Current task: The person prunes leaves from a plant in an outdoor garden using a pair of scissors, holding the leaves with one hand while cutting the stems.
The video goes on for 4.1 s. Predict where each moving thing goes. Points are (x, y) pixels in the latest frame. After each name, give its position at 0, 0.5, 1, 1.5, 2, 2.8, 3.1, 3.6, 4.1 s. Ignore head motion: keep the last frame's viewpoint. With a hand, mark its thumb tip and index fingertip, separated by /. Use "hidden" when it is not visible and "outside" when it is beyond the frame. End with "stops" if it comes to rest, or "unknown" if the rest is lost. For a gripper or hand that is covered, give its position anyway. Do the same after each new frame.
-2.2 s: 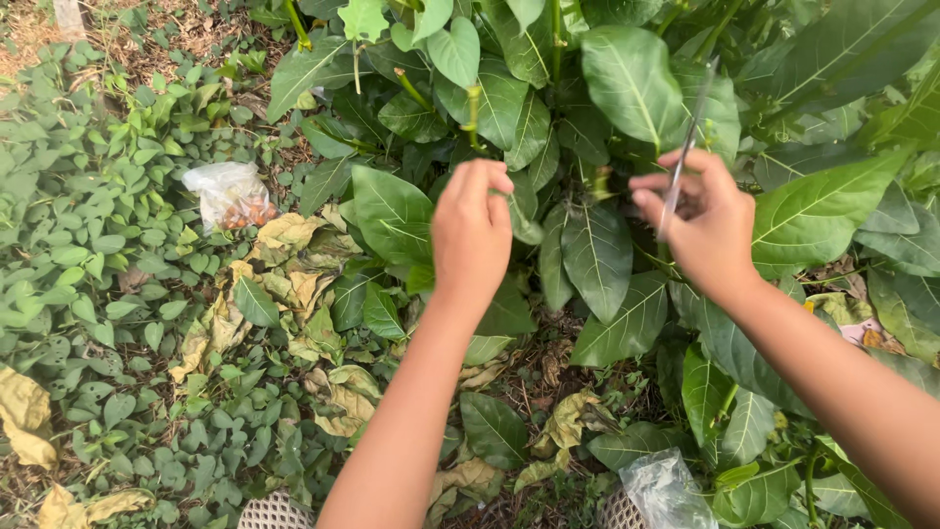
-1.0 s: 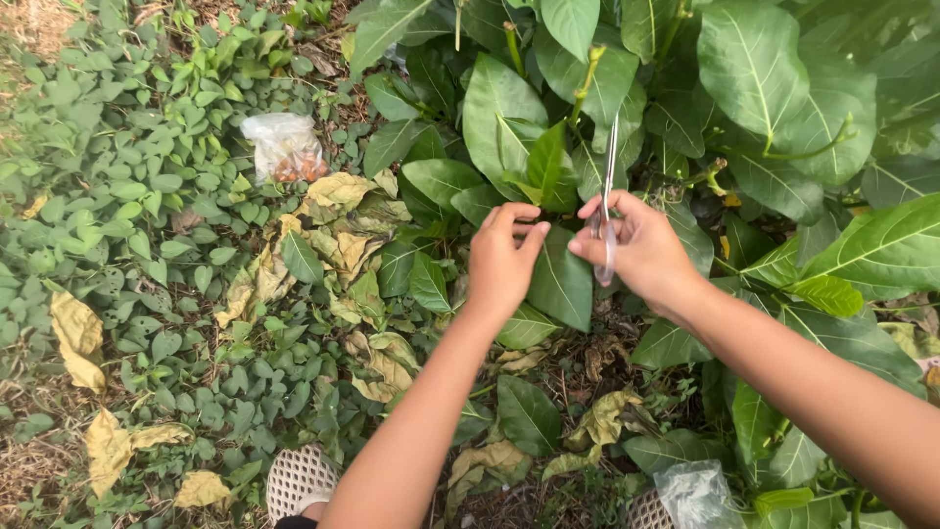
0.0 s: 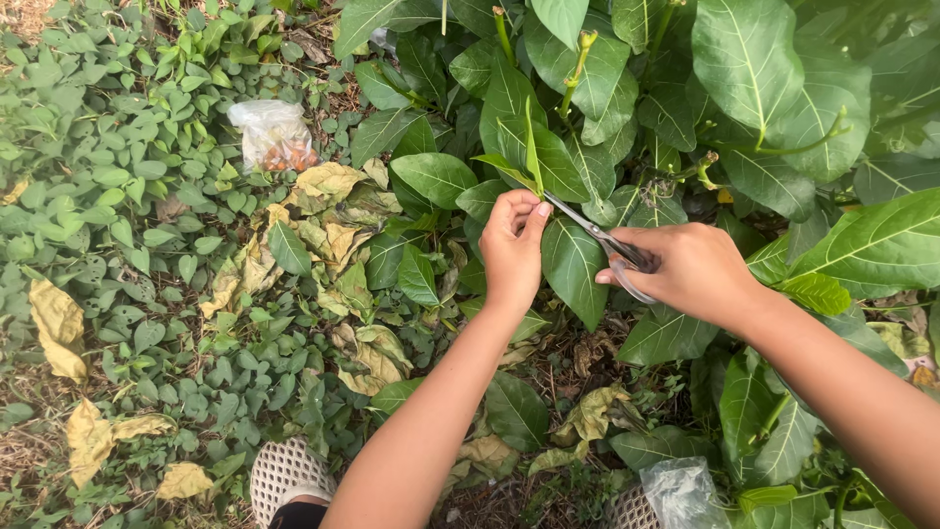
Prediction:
metal scissors: (605, 241) (604, 242) (619, 233) (618, 232) (594, 221) (627, 239) (621, 239) (698, 194) (617, 247)
leafy shoot with several green leaves: (540, 197) (543, 196) (547, 195) (553, 199) (556, 203) (557, 217) (555, 218) (550, 219) (544, 225)
left hand: (547, 205)/(537, 202) (551, 205)/(543, 202) (548, 204)/(540, 199) (553, 209)/(548, 204) (561, 215)/(547, 206) (555, 222)/(555, 216) (553, 226)/(554, 217) (543, 227)/(551, 212) (538, 231)/(549, 221)
right hand: (611, 276)/(616, 237) (609, 279)/(612, 237) (625, 275)/(632, 239) (647, 272)/(632, 228) (651, 272)/(633, 225) (650, 274)/(647, 237) (644, 274)/(642, 236) (732, 211)/(659, 234) (623, 290)/(618, 249)

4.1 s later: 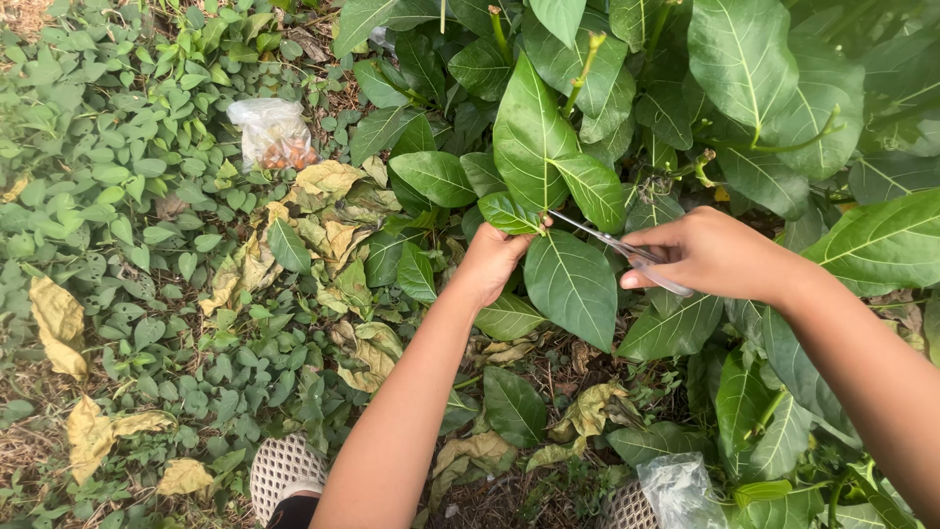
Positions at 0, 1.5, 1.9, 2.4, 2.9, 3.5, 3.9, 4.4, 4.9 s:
metal scissors: (615, 245) (610, 244) (635, 230) (599, 243) (581, 242) (581, 244) (582, 241) (594, 241) (601, 246)
leafy shoot with several green leaves: (543, 223) (538, 226) (511, 202) (514, 198) (521, 204) (523, 203) (525, 205) (534, 210) (537, 217)
left hand: (537, 230)/(548, 220) (536, 233)/(547, 225) (514, 212)/(519, 202) (512, 207)/(513, 200) (522, 214)/(519, 207) (532, 220)/(528, 215) (531, 219)/(530, 214) (537, 222)/(534, 214) (543, 224)/(539, 212)
right hand: (622, 288)/(616, 248) (618, 290)/(616, 256) (630, 266)/(621, 245) (600, 288)/(618, 250) (582, 278)/(595, 239) (578, 281)/(595, 262) (581, 282)/(590, 254) (599, 287)/(614, 246) (602, 288)/(616, 253)

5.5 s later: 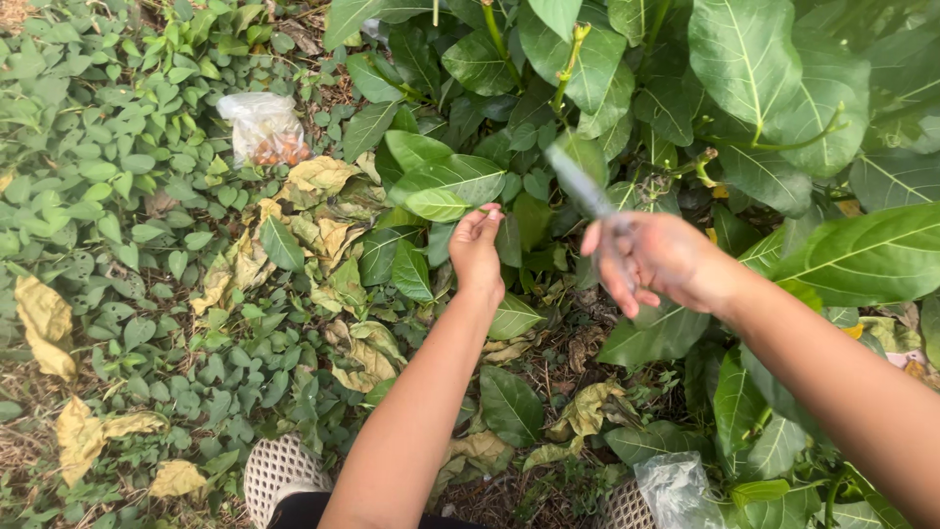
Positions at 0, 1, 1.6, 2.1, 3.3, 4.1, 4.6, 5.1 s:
metal scissors: (605, 213) (568, 242) (572, 238) (574, 238) (526, 281) (531, 271) (537, 268) (540, 265)
left hand: (496, 213)/(498, 207) (501, 230)/(499, 223) (511, 230)/(510, 222) (513, 230)/(512, 222) (479, 224)/(483, 213) stops
right hand: (651, 222)/(591, 251) (568, 257)/(592, 271) (572, 255)/(578, 260) (577, 259)/(582, 259) (517, 294)/(512, 302) (523, 282)/(517, 289) (533, 278)/(525, 286) (533, 274)/(528, 280)

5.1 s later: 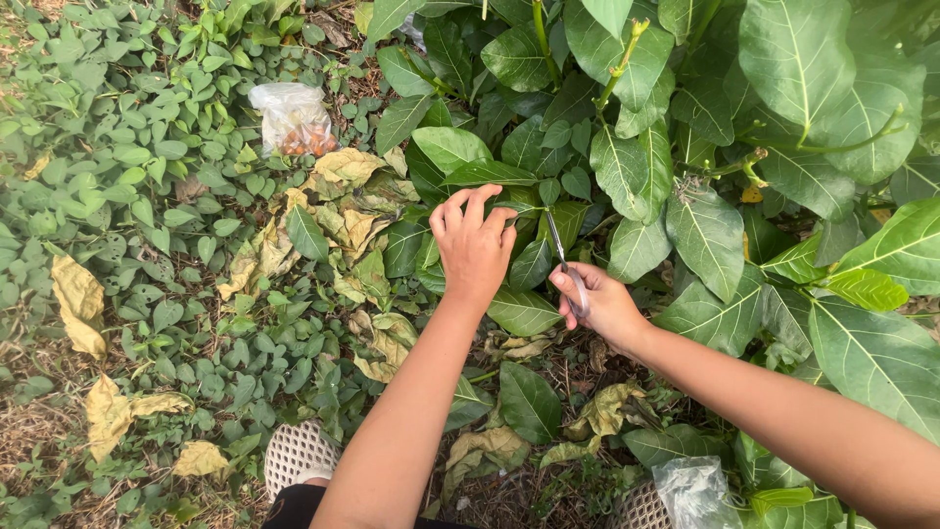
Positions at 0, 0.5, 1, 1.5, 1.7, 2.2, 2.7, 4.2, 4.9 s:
metal scissors: (564, 264) (561, 263) (710, 239) outside (900, 251) (779, 277) (774, 285) (759, 301) (765, 289)
leafy shoot with two large leaves and a small pale leaf: (817, 282) (817, 282) (817, 282) (807, 282) (758, 288) (685, 245) (676, 228) (669, 239) (667, 235)
left hand: (509, 226)/(508, 216) (497, 216)/(494, 207) (499, 111)/(486, 77) (781, 292)/(788, 277) (751, 297)/(737, 274) (680, 250)/(662, 242) (680, 244)/(674, 242) (672, 239)/(674, 224) (668, 237)/(670, 229)
right hand: (557, 273)/(550, 279) (554, 281)/(549, 286) (689, 273)/(668, 259) outside (832, 261)/(859, 239) (758, 295)/(746, 273) (767, 324)/(756, 300) (751, 327)/(762, 276) (766, 316)/(773, 268)

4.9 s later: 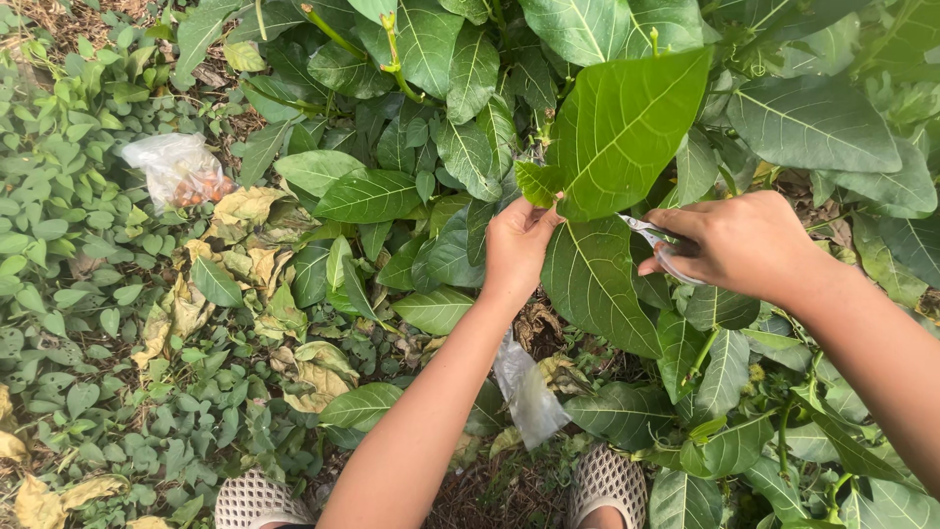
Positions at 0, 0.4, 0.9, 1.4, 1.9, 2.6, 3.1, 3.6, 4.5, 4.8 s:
metal scissors: (652, 237) (647, 229) (642, 228) (654, 197) (627, 218) (609, 221) (609, 221) (673, 199) (627, 209) (620, 212)
leafy shoot with two large leaves and a small pale leaf: (558, 206) (562, 207) (567, 195) (530, 196) (544, 177) (549, 180) (548, 182) (549, 182) (559, 182) (567, 182)
left hand: (561, 207)/(563, 198) (562, 211)/(558, 216) (567, 202)/(561, 206) (539, 202)/(539, 203) (554, 191)/(542, 189) (553, 194)/(545, 194) (550, 196)/(543, 195) (549, 190)/(548, 186) (562, 193)/(560, 181) (572, 195)/(566, 181)
right hand: (657, 262)/(655, 215) (657, 265)/(656, 214) (653, 264)/(646, 236) (634, 258)/(638, 231) (621, 266)/(633, 226) (604, 272)/(613, 221) (610, 268)/(616, 232) (683, 253)/(691, 205) (626, 254)/(652, 201) (635, 245)/(664, 230)

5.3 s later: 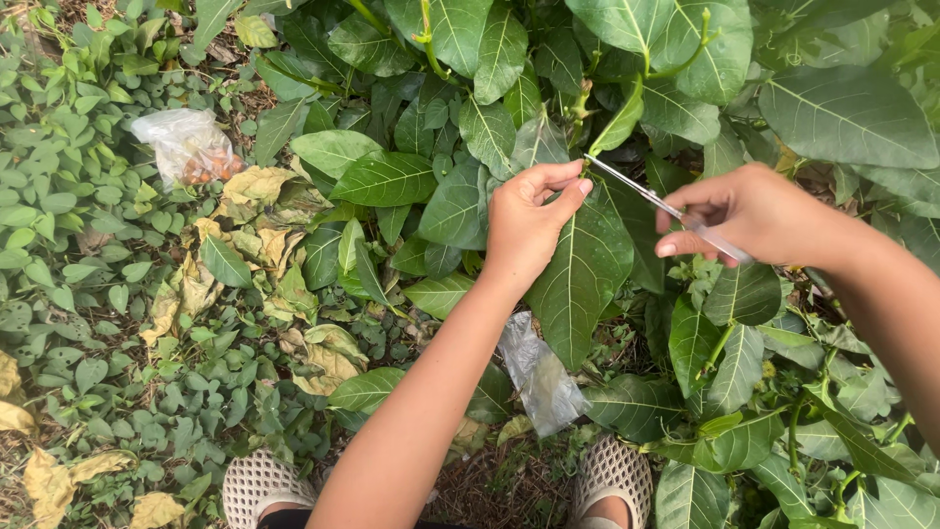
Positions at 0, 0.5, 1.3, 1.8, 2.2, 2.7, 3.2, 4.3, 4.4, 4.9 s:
metal scissors: (664, 206) (689, 186) (653, 205) (664, 215) (664, 215) (658, 248) (616, 238) (643, 252) stops
leafy shoot with two large leaves and a small pale leaf: (585, 169) (564, 161) (588, 178) (601, 177) (592, 182) (559, 178) (542, 187) (566, 217) stops
left hand: (585, 186)/(581, 166) (573, 180)/(555, 149) (593, 207)/(559, 178) (609, 213)/(598, 173) (607, 219)/(598, 184) (542, 216)/(541, 201) (518, 219)/(520, 197) (567, 246)/(583, 206) (566, 248)/(582, 205) (567, 254)/(582, 189)
right hand: (653, 252)/(660, 233) (670, 233)/(670, 215) (651, 257)/(671, 221) (669, 250)/(662, 247) (669, 257)/(664, 250) (679, 257)/(649, 276) (620, 264)/(604, 263) (653, 290)/(638, 278) stops

